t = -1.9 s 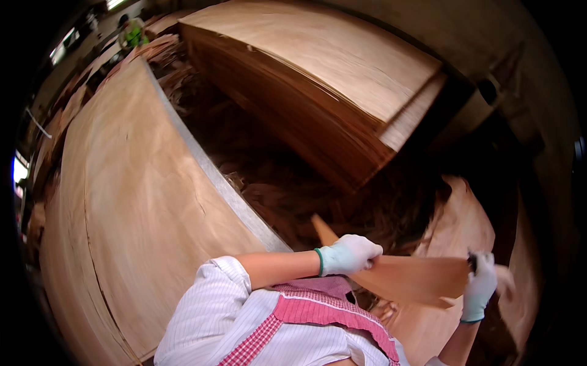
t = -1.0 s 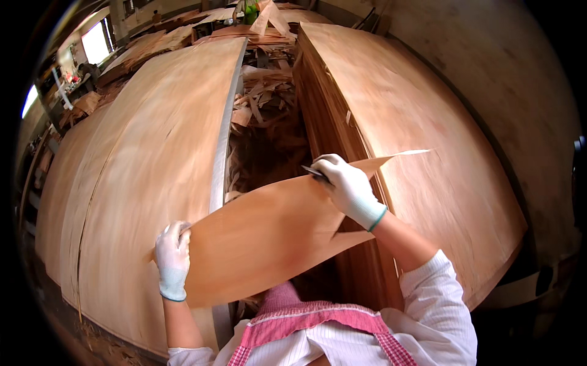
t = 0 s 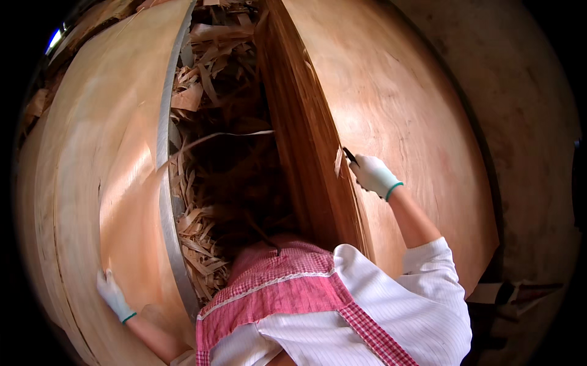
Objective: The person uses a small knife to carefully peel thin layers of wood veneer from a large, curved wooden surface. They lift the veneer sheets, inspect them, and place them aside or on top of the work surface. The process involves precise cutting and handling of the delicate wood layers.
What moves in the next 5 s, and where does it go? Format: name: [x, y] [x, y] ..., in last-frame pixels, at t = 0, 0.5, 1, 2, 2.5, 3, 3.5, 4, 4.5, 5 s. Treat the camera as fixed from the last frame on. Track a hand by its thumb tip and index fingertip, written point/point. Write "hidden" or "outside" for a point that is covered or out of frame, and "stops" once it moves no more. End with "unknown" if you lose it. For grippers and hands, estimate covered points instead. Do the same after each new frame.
small black knife: [350, 156] [347, 150] [326, 156] [175, 130] [116, 125] [53, 124] [112, 134] [96, 140] [102, 243] [116, 136]
short ragged veneer piece: [133, 224] [134, 208] [135, 206] [154, 200] [131, 197] [63, 175] [99, 185] stops
left hand: [106, 270]/[106, 269] [106, 255]/[102, 253] [106, 250]/[104, 247] [110, 247]/[110, 244] [88, 223]/[87, 228] [46, 219]/[43, 222] [111, 213]/[107, 213] [104, 244]/[99, 247] [106, 245]/[99, 252] [97, 212]/[90, 219]
right hand: [353, 164]/[358, 175] [350, 157]/[357, 157] [339, 162]/[335, 154] [197, 115]/[178, 97] [121, 122]/[120, 122] [60, 115]/[55, 116] [113, 128]/[109, 128] [101, 139]/[101, 136] [105, 233]/[106, 231] [117, 129]/[117, 130]

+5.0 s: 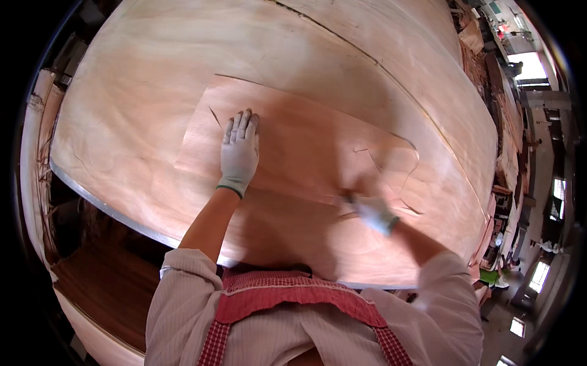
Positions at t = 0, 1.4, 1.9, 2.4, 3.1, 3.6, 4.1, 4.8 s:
small black knife: [349, 197] [405, 147] [475, 257] [458, 294] [448, 314] [443, 323] [365, 272] [448, 329]
short ragged veneer piece: [298, 142] [298, 142] [355, 204] [352, 234] [380, 307] [388, 292] [367, 255] hidden
left hand: [259, 134]/[257, 115] [253, 131]/[243, 116] [253, 130]/[249, 124] [284, 205]/[280, 191] [392, 328]/[396, 326] [376, 271]/[374, 265] [352, 276]/[353, 269] unknown
right hand: [356, 205]/[355, 201] [401, 159]/[410, 151] [462, 255]/[469, 242] [448, 290]/[445, 288] [381, 315]/[375, 310] [445, 318]/[444, 311] [364, 278]/[367, 274] [462, 326]/[461, 312]

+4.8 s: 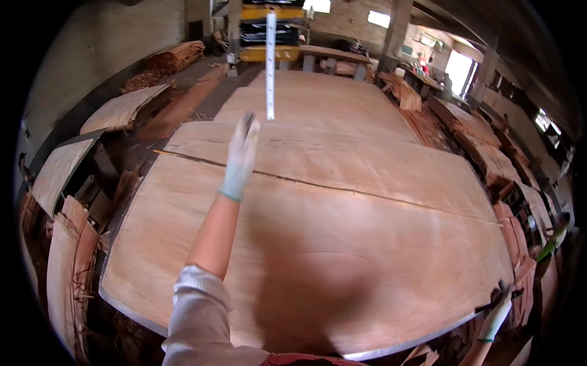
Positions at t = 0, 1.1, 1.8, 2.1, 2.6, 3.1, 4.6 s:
small black knife: [500, 300] [311, 193] [284, 297] [282, 301] [315, 291] [362, 277] [403, 289]
white paper tape strip: [271, 91] [265, 233] [266, 296] [266, 285] [297, 281] [353, 266] [400, 279]
left hand: [261, 127]/[254, 116] [285, 152]/[299, 151] [252, 270]/[254, 272] [258, 256]/[256, 254] [267, 259]/[265, 248] [325, 271]/[321, 253] [380, 277]/[391, 275]
right hand: [507, 288]/[500, 283] [298, 188]/[298, 183] [273, 296]/[280, 284] [273, 299]/[273, 304] [305, 292]/[306, 296] [355, 276]/[356, 279] [394, 286]/[393, 288]

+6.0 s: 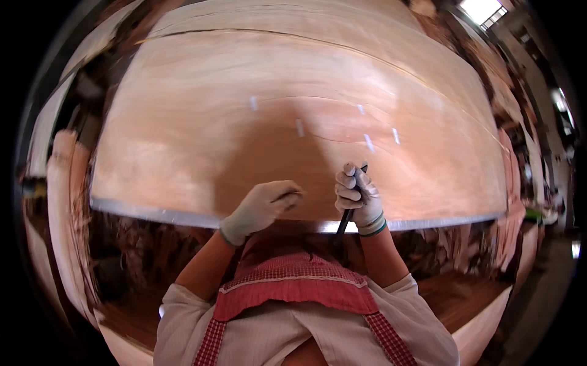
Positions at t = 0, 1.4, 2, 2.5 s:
small black knife: [352, 199] [33, 239] [71, 187] [74, 183]
left hand: [295, 201]/[299, 198] [76, 250]/[76, 247] [64, 247]/[66, 244] [73, 245]/[78, 243]
right hand: [363, 168]/[353, 172] [36, 247]/[39, 254] [63, 179]/[63, 181] [68, 170]/[69, 170]

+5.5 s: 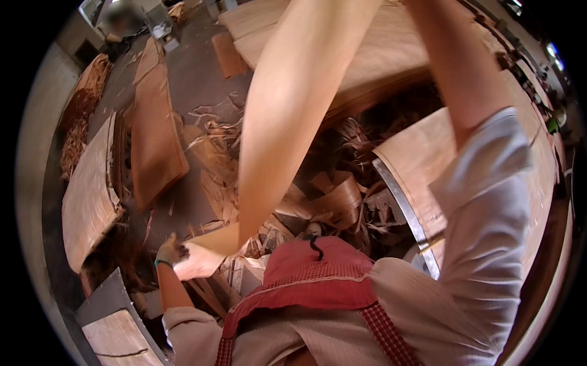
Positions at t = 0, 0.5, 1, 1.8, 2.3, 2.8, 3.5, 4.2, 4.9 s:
small black knife: hidden hidden hidden [472, 217] [445, 181] [566, 185] [532, 167] hidden hidden
long pinkish veneer sheet: [289, 101] [342, 33] [482, 47] [547, 112] [498, 172] [527, 168] [522, 177] [502, 170] [501, 168]
left hand: [172, 232]/[182, 242] [330, 104]/[333, 104] [418, 35]/[420, 38] [549, 88]/[551, 92] [506, 142]/[505, 147] [483, 144]/[485, 149] [495, 171]/[494, 181] [505, 134]/[504, 136] [508, 133]/[508, 131]

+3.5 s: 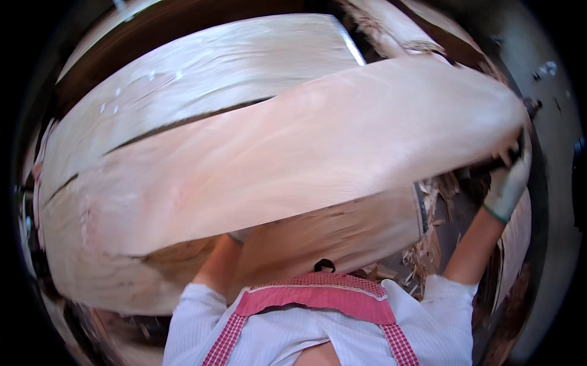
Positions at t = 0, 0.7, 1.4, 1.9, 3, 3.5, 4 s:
small black knife: [491, 165] hidden hidden hidden hidden [281, 231] [163, 253]
long pinkish veneer sheet: [293, 156] [220, 192] [217, 194] [245, 199] [264, 188] [230, 174] [230, 174]
left hand: [262, 197]/[262, 183] [165, 244]/[165, 241] [155, 243]/[152, 245] [169, 259]/[171, 265] [155, 264]/[157, 264] [166, 246]/[152, 242] [109, 265]/[104, 262]
right hand: [523, 131]/[516, 130] [440, 166]/[437, 169] [423, 174]/[423, 177] [420, 190]/[415, 190] [410, 197]/[413, 197] [282, 234]/[283, 225] [168, 258]/[169, 252]

